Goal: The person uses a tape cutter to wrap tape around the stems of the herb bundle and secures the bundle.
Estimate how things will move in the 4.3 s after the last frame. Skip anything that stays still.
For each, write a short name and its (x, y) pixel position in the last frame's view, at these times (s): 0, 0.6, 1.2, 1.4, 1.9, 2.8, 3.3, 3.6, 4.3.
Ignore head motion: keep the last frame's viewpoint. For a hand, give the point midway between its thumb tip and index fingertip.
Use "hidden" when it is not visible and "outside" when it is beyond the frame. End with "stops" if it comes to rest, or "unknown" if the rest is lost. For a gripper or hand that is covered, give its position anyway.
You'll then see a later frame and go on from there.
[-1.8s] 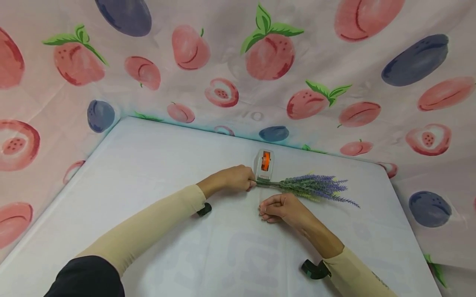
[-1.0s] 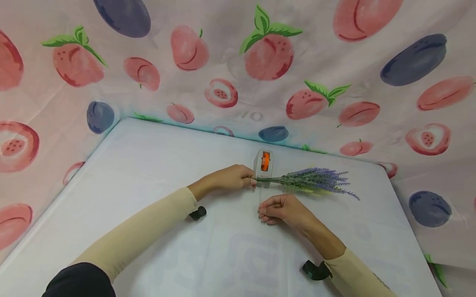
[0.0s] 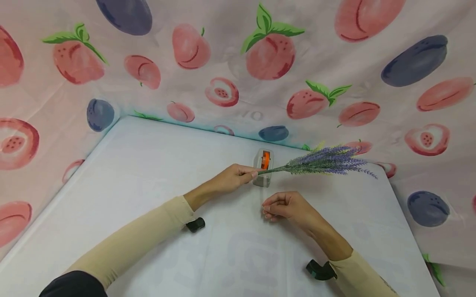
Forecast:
purple and yellow-green herb bundle: (312, 164) (314, 154) (313, 145) (314, 147) (314, 143) (300, 128) (299, 121) (299, 118) (309, 116)
strip of clear tape: (263, 196) (265, 193) (269, 189) (268, 184) (270, 182) (270, 181) (271, 179) (271, 179) (273, 175)
right hand: (266, 207) (268, 202) (271, 189) (274, 182) (276, 179) (274, 177) (274, 174) (275, 173) (279, 172)

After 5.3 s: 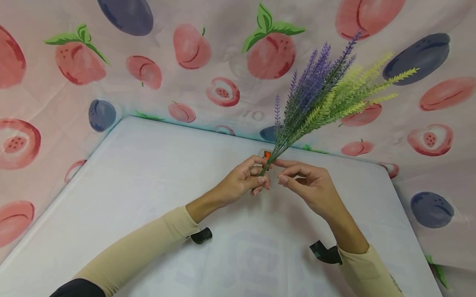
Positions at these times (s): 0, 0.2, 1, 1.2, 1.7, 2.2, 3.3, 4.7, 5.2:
purple and yellow-green herb bundle: (312, 111) (312, 111) (310, 114) (305, 109) (305, 112) (302, 105) (305, 104) (309, 100) (306, 96)
strip of clear tape: (275, 172) (275, 172) (273, 172) (274, 171) (274, 168) (277, 161) (273, 162) hidden hidden
right hand: (281, 179) (281, 179) (278, 180) (279, 176) (282, 177) (285, 162) (276, 167) (270, 162) (273, 166)

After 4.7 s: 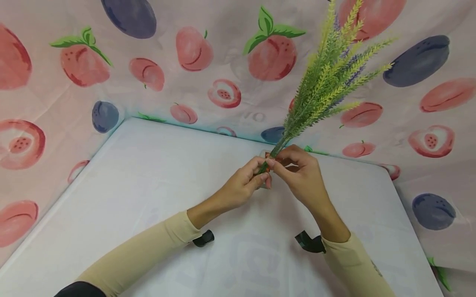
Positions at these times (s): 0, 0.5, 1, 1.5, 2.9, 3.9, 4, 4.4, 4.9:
purple and yellow-green herb bundle: (309, 101) (306, 97) (303, 103) (306, 108) (291, 110) (280, 113) (278, 115) (266, 123) (256, 135)
left hand: (272, 172) (275, 174) (275, 184) (272, 186) (266, 189) (259, 185) (257, 186) (246, 185) (238, 193)
right hand: (271, 163) (274, 166) (270, 164) (269, 159) (272, 153) (263, 154) (261, 155) (254, 160) (250, 163)

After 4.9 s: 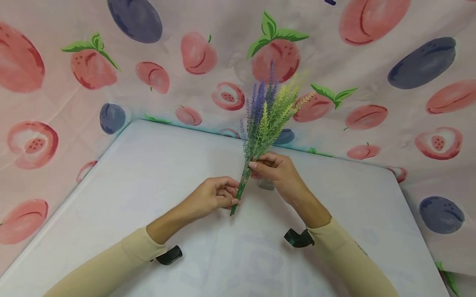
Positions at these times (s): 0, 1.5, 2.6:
purple and yellow-green herb bundle: (259, 138) (236, 167) (232, 170)
left hand: (241, 195) (226, 209) (224, 211)
right hand: (252, 165) (235, 188) (235, 187)

